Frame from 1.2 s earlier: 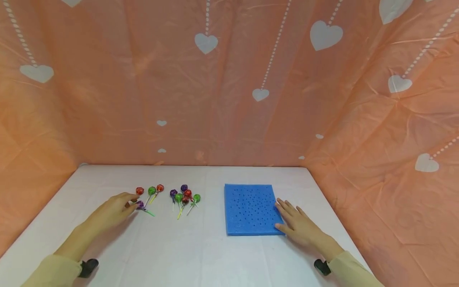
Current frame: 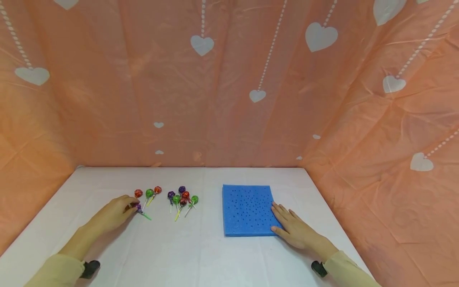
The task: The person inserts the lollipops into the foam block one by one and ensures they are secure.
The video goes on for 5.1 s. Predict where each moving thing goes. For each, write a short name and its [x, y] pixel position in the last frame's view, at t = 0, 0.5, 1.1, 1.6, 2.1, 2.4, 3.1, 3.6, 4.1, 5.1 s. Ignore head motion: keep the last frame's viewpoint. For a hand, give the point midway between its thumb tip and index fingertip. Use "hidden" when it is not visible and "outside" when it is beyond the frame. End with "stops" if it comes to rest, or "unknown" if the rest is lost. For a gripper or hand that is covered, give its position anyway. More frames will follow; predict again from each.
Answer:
purple lollipop: [138, 206] [141, 200] [161, 192] [174, 189] [190, 185] [198, 183] [214, 176] [223, 175] [228, 176] [232, 180]
left hand: [135, 207] [139, 199] [157, 191] [172, 188] [188, 185] [196, 182] [212, 175] [220, 174] [227, 177] [230, 181]

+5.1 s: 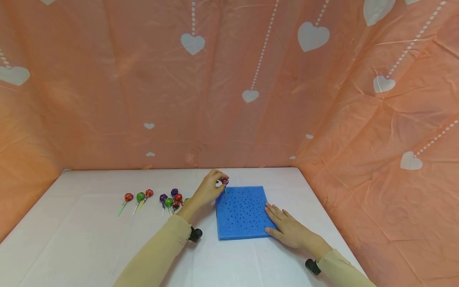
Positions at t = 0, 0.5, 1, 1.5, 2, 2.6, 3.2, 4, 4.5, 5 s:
left hand: [224, 182] [224, 183] [224, 182] [219, 179] [199, 173] [168, 173] [137, 176] [126, 197] stops

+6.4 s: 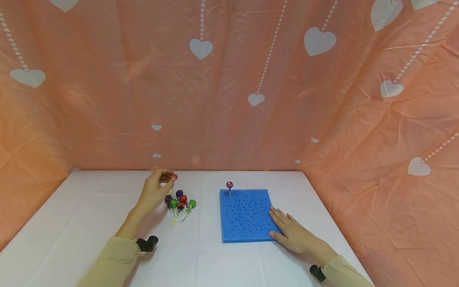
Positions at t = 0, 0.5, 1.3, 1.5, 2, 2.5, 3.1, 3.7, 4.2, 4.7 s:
red lollipop with green stick: [174, 177] [193, 177] [221, 180] [224, 179] [231, 179] [234, 180] [235, 183] stops
left hand: [170, 177] [190, 177] [219, 180] [223, 179] [230, 178] [233, 181] [233, 184] [234, 185] [233, 182] [213, 175]

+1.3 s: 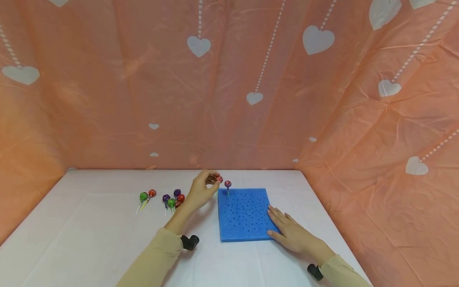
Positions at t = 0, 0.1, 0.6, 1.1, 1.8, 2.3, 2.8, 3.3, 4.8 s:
red lollipop with green stick: [219, 179] [222, 179] [229, 178] [232, 179] [233, 182] stops
left hand: [217, 179] [221, 178] [228, 178] [231, 180] [231, 183] [232, 184] [231, 182] [211, 174] [142, 191]

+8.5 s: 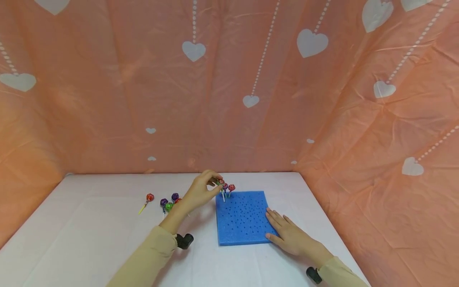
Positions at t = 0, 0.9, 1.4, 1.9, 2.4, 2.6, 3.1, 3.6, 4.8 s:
green lollipop: [220, 183] [238, 182] [240, 184] [238, 185] stops
left hand: [219, 184] [238, 183] [239, 184] [237, 186] [236, 187] [236, 187] [235, 185] [221, 180] [155, 184]

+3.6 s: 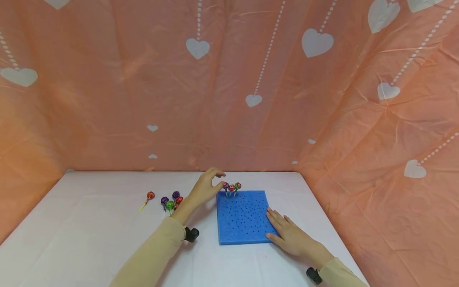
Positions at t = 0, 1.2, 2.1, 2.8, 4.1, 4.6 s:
red lollipop with yellow stick: [151, 195] hidden [149, 193] [148, 192] [166, 183] [187, 181]
left hand: [222, 179] [156, 182] [151, 195] [152, 193] [165, 182] [186, 181]

